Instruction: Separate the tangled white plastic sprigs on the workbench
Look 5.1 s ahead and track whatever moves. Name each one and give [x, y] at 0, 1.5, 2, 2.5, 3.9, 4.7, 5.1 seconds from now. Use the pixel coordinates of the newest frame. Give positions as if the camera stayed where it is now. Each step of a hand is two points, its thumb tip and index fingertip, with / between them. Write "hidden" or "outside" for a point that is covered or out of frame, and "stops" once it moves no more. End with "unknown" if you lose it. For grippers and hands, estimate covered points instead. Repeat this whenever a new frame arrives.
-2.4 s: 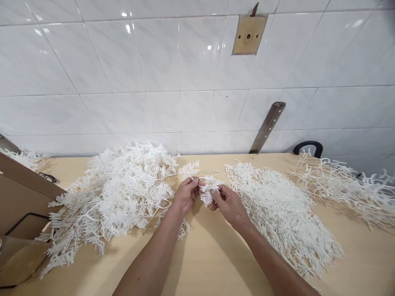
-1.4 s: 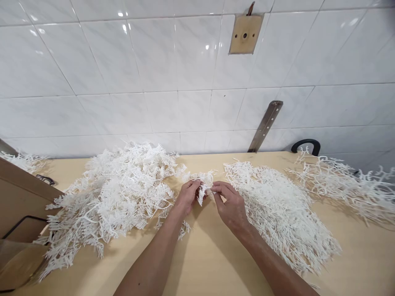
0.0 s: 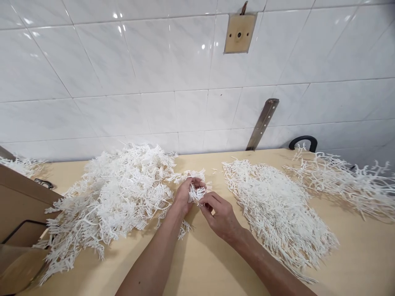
white plastic sprig: [197, 190] [209, 196] [211, 195] [209, 191] [213, 189] [219, 200] [218, 199]
left hand: [195, 178]/[199, 181] [204, 184]/[210, 188] [209, 188]/[210, 194] [208, 189]/[207, 189] [200, 191]/[199, 196] [218, 193]/[213, 203] [215, 193]/[213, 196]
right hand: [204, 205]/[199, 206] [218, 190]/[217, 190] [220, 191]/[219, 190] [218, 193]/[214, 194] [224, 186]/[226, 185] [219, 191]/[220, 191] [221, 189]/[222, 190]

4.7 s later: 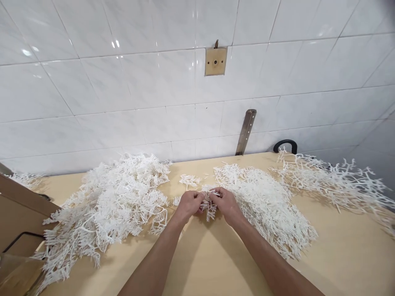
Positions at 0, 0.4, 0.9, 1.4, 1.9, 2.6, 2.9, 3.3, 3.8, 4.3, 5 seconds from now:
white plastic sprig: [209, 202] [208, 201] [207, 198] [206, 196] [203, 193] [205, 194] [207, 196] [206, 196] [208, 196] [206, 196] [204, 195]
left hand: [207, 195]/[203, 205] [205, 196]/[204, 199] [203, 193]/[201, 198] [204, 193]/[199, 195] [199, 189]/[198, 194] [208, 193]/[204, 200] [209, 194]/[206, 203] [208, 193]/[204, 202] [213, 196]/[209, 206] [211, 196]/[206, 200] [211, 195]/[208, 201]
right hand: [209, 194]/[210, 194] [211, 192]/[212, 193] [212, 193]/[213, 192] [213, 190]/[214, 193] [208, 198]/[210, 194] [210, 199]/[212, 195] [211, 201]/[212, 197] [215, 199]/[214, 198] [211, 203]/[212, 205] [214, 199]/[215, 204] [212, 203]/[213, 203]

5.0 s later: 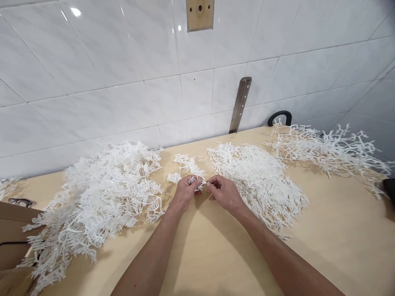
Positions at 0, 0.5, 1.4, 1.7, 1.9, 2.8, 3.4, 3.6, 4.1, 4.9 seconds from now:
left hand: [204, 179]/[202, 185] [208, 181]/[204, 186] [209, 183]/[200, 192] [207, 184]/[200, 190] [208, 183]/[201, 190] [208, 182]/[203, 191] [209, 184]/[203, 193] [208, 185]/[204, 193] [206, 182]/[199, 190] [208, 181]/[205, 189]
right hand: [207, 186]/[207, 186] [209, 183]/[208, 185] [212, 181]/[208, 184] [213, 181]/[210, 185] [223, 174]/[220, 177] [208, 184]/[209, 188] [213, 185]/[211, 187] [213, 185]/[211, 188] [220, 180]/[220, 180] [209, 185]/[210, 186]

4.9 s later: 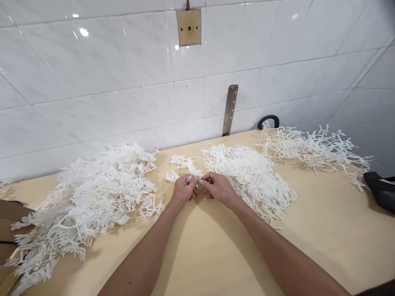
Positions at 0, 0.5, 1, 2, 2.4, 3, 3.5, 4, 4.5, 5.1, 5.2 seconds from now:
right hand: [200, 181]/[202, 183] [203, 184]/[203, 183] [200, 181]/[202, 184] [202, 185]/[203, 187] [202, 184]/[203, 185] [220, 167]/[217, 166] [202, 181]/[202, 185] [202, 184]/[202, 186] [204, 186]/[206, 186] [224, 160]/[223, 161] [207, 174]/[209, 176]

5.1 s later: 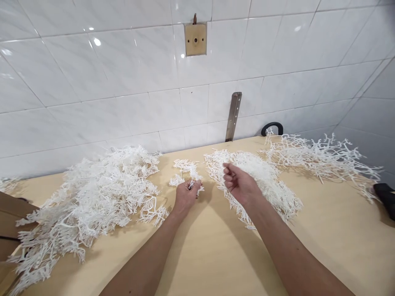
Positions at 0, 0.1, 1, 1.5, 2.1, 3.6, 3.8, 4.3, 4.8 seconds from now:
right hand: [228, 164]/[226, 166] [210, 178]/[212, 180] [205, 190]/[203, 193] [208, 187]/[209, 188] [202, 183]/[206, 190] [199, 189]/[203, 195] [200, 191]/[202, 196] [249, 153]/[241, 159] [201, 185]/[203, 191]

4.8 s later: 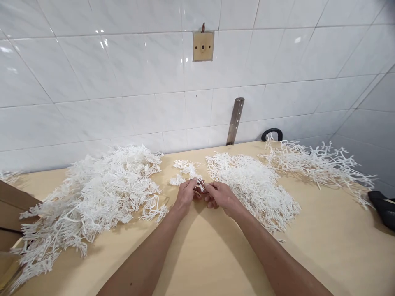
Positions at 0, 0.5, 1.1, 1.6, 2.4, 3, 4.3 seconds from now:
left hand: [198, 177]/[202, 185] [202, 182]/[201, 189] [203, 185]/[202, 188] [205, 180]/[202, 190] [206, 180]/[202, 190] [209, 184]/[204, 190] [205, 181]/[202, 189]
right hand: [202, 185]/[205, 192] [205, 183]/[210, 189] [209, 183]/[209, 184] [208, 186]/[207, 184] [208, 188]/[208, 190] [209, 187]/[210, 190] [237, 170]/[236, 168]

